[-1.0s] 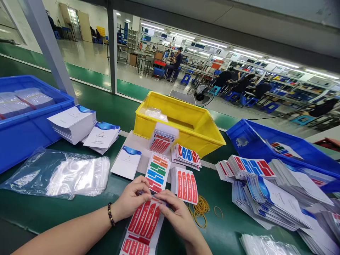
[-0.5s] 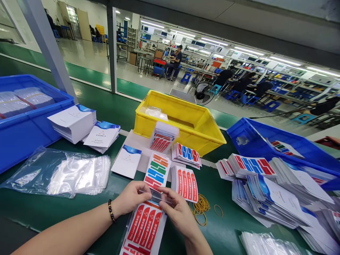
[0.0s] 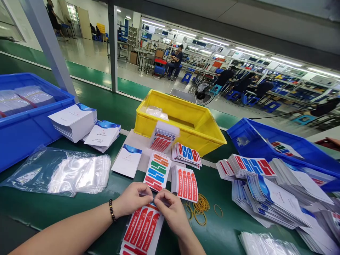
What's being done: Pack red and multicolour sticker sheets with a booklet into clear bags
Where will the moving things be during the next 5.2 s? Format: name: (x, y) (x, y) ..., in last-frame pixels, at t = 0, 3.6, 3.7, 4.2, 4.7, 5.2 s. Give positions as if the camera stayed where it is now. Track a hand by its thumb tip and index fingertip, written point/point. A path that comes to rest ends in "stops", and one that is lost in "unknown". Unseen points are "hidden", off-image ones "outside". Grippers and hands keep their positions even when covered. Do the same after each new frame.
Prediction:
clear plastic bag: hidden hidden (151, 194) (152, 200) (154, 204) (153, 211)
left hand: (152, 198)/(151, 202) (151, 200)/(146, 205) (149, 202)/(144, 206) (152, 197)/(154, 194) (147, 217)/(144, 219) (140, 231)/(137, 234)

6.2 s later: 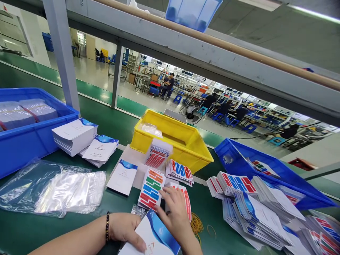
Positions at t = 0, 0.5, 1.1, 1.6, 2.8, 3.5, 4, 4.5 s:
clear plastic bag: hidden hidden (166, 241) (167, 242) hidden hidden (147, 239) (151, 225)
multicolour sticker sheet: (151, 188) (167, 182) (146, 215) (147, 217) (139, 225) (141, 240) (176, 181) hidden
red sticker sheet: (184, 199) (184, 199) (184, 199) (179, 198) (152, 207) (149, 217) (164, 199) (151, 219)
left hand: (146, 250)/(154, 252) (149, 226)/(155, 234) (150, 200)/(151, 207) (152, 202)/(151, 209) (149, 196)/(153, 207) (153, 207)/(156, 213) (151, 219)/(151, 230) (152, 212)/(150, 218)
right hand: (161, 202)/(160, 193) (176, 200)/(170, 192) (177, 211)/(171, 208) (177, 213)/(178, 210) (153, 219)/(146, 217) (165, 206)/(163, 195) (180, 198)/(178, 194) (165, 207)/(162, 201)

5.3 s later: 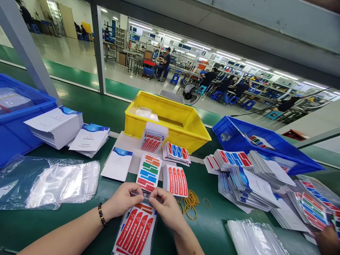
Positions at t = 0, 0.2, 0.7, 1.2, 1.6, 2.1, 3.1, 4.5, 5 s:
clear plastic bag: (135, 228) (135, 229) (134, 227) (140, 220) (138, 223) stops
clear plastic bag: hidden hidden hidden hidden hidden (74, 183) (140, 207) (134, 230) (127, 233)
left hand: (143, 197)/(140, 201) (145, 200)/(142, 203) (142, 197)/(147, 187) outside/(164, 226) (139, 219)/(145, 213) (75, 186)/(73, 190) (148, 191)/(139, 199) (139, 236)/(136, 240) (143, 229)/(141, 232)
right hand: (150, 199)/(151, 202) (148, 200)/(149, 204) (157, 191)/(157, 190) (161, 189)/(158, 191) (160, 191)/(158, 192) (161, 196)/(159, 196) (142, 199)/(139, 196) (137, 185)/(132, 187) (130, 172)/(125, 172)

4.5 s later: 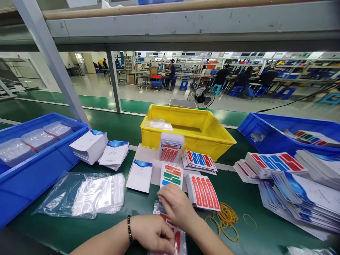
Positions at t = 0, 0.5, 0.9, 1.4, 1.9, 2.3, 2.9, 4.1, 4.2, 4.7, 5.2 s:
white and blue booklet: hidden hidden (167, 206) (172, 226) (173, 244) (173, 244) (172, 228) hidden hidden hidden hidden
clear plastic bag: (165, 244) (157, 245) (168, 239) hidden hidden hidden (186, 250) (186, 243) stops
multicolour sticker sheet: (172, 177) (172, 177) (172, 177) (172, 177) (169, 185) (169, 182) (226, 176) (165, 205) stops
left hand: (171, 252)/outside (173, 240)/(172, 247) (159, 198)/(174, 203) (164, 225)/(175, 228) (167, 241)/(177, 244) (171, 244)/(177, 247) (170, 212)/(174, 218) (165, 191)/(170, 200) stops
right hand: (161, 196)/(157, 198) (152, 182)/(148, 182) (186, 220)/(178, 215) (176, 195)/(169, 188) (178, 199)/(172, 194) (177, 197)/(173, 196) (247, 192)/(245, 188) (204, 207)/(200, 195) (205, 207)/(200, 197) (204, 206)/(201, 197) (217, 206)/(203, 195)

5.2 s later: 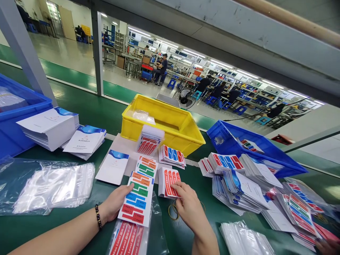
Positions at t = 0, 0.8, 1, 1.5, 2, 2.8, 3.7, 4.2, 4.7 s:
clear plastic bag: (150, 231) hidden hidden hidden (133, 231) (138, 215) (129, 230) (128, 231) (134, 227)
multicolour sticker sheet: (137, 199) (127, 215) (126, 217) (130, 227) (165, 170) hidden hidden hidden hidden
red sticker sheet: (172, 182) (137, 194) (136, 194) (140, 206) (154, 188) (143, 204) (130, 234) (128, 236) hidden
left hand: (139, 184)/(141, 192) (136, 182)/(142, 191) (139, 187)/(144, 193) (142, 195)/(146, 203) (140, 211)/(141, 219) (141, 203)/(139, 207) (139, 202)/(136, 205) (138, 202)/(139, 196) outside/(161, 237)
right hand: (181, 196)/(171, 187) (141, 208)/(132, 204) (139, 208)/(133, 206) (156, 194)/(153, 184) (169, 185)/(167, 178) (157, 193)/(156, 188) (144, 203)/(147, 209) (146, 201)/(144, 199) (158, 192)/(155, 191)

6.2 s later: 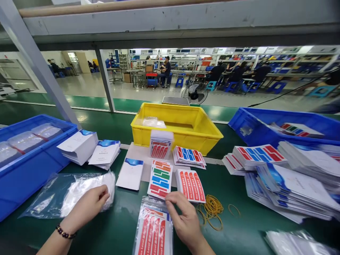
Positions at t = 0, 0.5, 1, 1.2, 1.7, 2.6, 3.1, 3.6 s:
clear plastic bag: (98, 191) (155, 215) (148, 212) (150, 222) (147, 216) (153, 248) (145, 246) (161, 242)
white and blue booklet: (130, 174) (130, 174) (130, 174) (130, 174) (130, 174) (130, 174) (129, 172) (150, 202)
left hand: (110, 194)/(106, 202) (159, 207)/(155, 212) (157, 199)/(151, 209) (157, 204)/(148, 213) (152, 193)/(144, 203) (152, 241)/(151, 248) (157, 245)/(154, 246) (147, 196)/(157, 200)
right hand: (168, 202)/(163, 205) (162, 208)/(155, 189) (156, 205)/(152, 206) (158, 204)/(158, 216) (156, 207)/(153, 202) (144, 193)/(141, 192) (138, 181)/(135, 181) (167, 204)/(160, 200)

